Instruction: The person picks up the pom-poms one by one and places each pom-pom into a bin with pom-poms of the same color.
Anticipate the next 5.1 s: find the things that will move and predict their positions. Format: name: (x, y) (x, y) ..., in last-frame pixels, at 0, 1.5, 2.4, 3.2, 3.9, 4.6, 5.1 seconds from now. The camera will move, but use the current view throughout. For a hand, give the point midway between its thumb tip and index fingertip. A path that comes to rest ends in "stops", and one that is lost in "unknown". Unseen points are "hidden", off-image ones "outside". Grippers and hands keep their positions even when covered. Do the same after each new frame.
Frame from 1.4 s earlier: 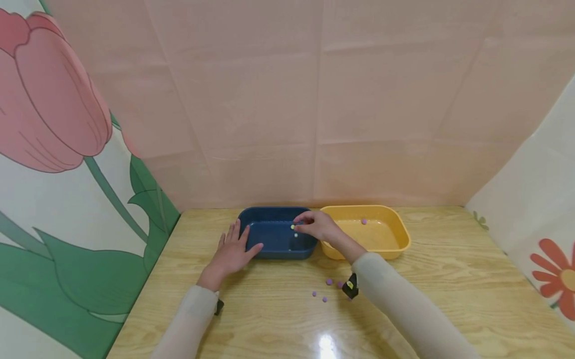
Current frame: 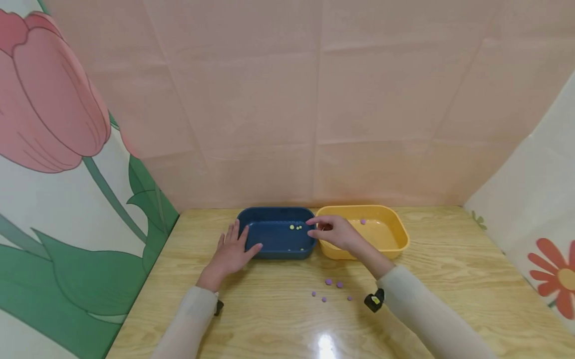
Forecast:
right hand: (318, 229) (359, 248) (384, 238) (391, 229) stops

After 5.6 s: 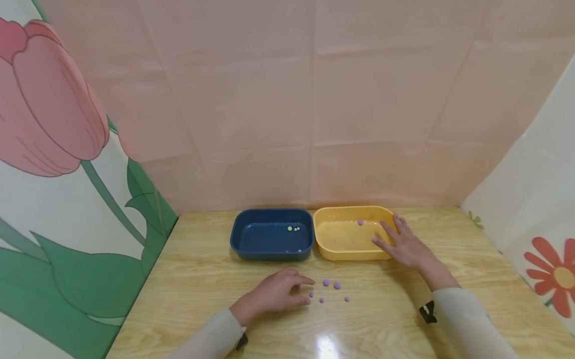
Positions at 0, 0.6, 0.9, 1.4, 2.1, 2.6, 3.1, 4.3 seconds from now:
small purple pom-pom: (311, 295) (311, 295) (311, 295) (311, 295) (312, 296) (313, 292) (319, 287) (326, 254)
left hand: (323, 293) (324, 297) (324, 297) (324, 298) (323, 299) (324, 295) (330, 289) (339, 256)

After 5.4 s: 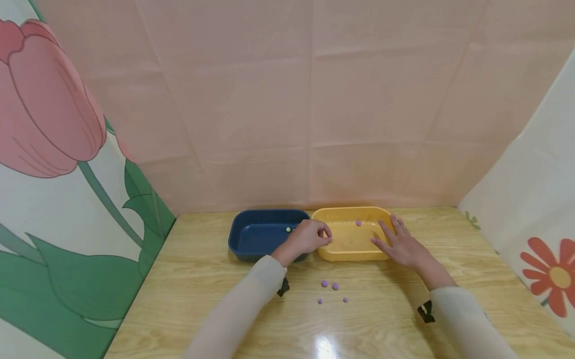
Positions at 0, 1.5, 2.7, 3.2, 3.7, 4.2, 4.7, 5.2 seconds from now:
left hand: (343, 241) (343, 226) (342, 256) (341, 272) (339, 277) (337, 283) stops

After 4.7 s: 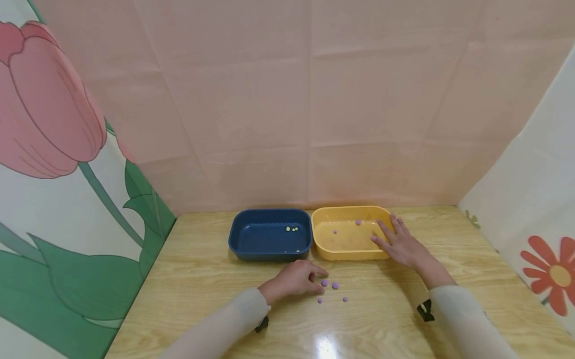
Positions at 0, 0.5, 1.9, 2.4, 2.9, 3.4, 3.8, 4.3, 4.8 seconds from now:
large purple pom-pom: (324, 283) (325, 283) (329, 272) (332, 266) (333, 263) (333, 259) (334, 252) (333, 241) (333, 237)
left hand: (337, 283) (338, 284) (343, 272) (346, 268) (346, 265) (346, 261) (348, 254) (347, 242) (346, 237)

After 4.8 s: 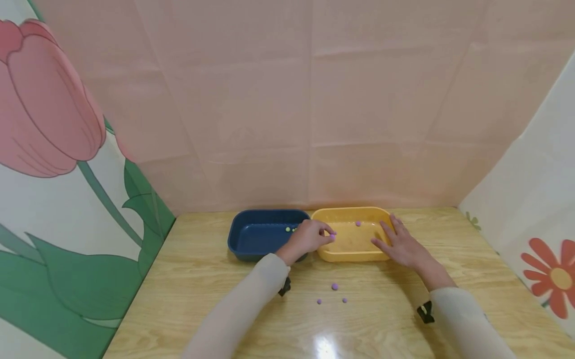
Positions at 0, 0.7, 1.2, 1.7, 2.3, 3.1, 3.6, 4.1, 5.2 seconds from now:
left hand: (346, 237) (343, 229) (342, 232) (346, 251) (348, 267) (350, 281) (349, 284) (348, 286) (349, 290)

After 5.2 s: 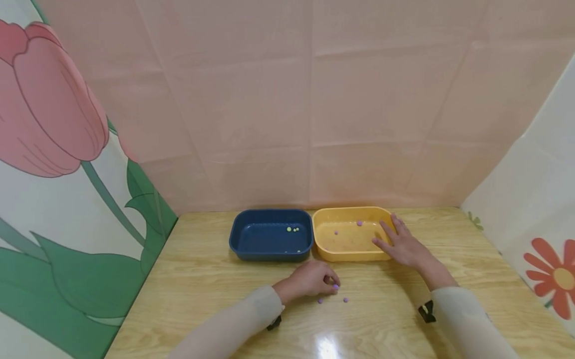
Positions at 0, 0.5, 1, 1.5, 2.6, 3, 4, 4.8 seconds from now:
large purple pom-pom: (336, 287) (338, 281) (339, 274) (340, 268) (342, 251) (341, 246) (338, 235) (346, 237)
left hand: (350, 290) (351, 284) (352, 276) (354, 270) (356, 253) (355, 247) (352, 237) (349, 228)

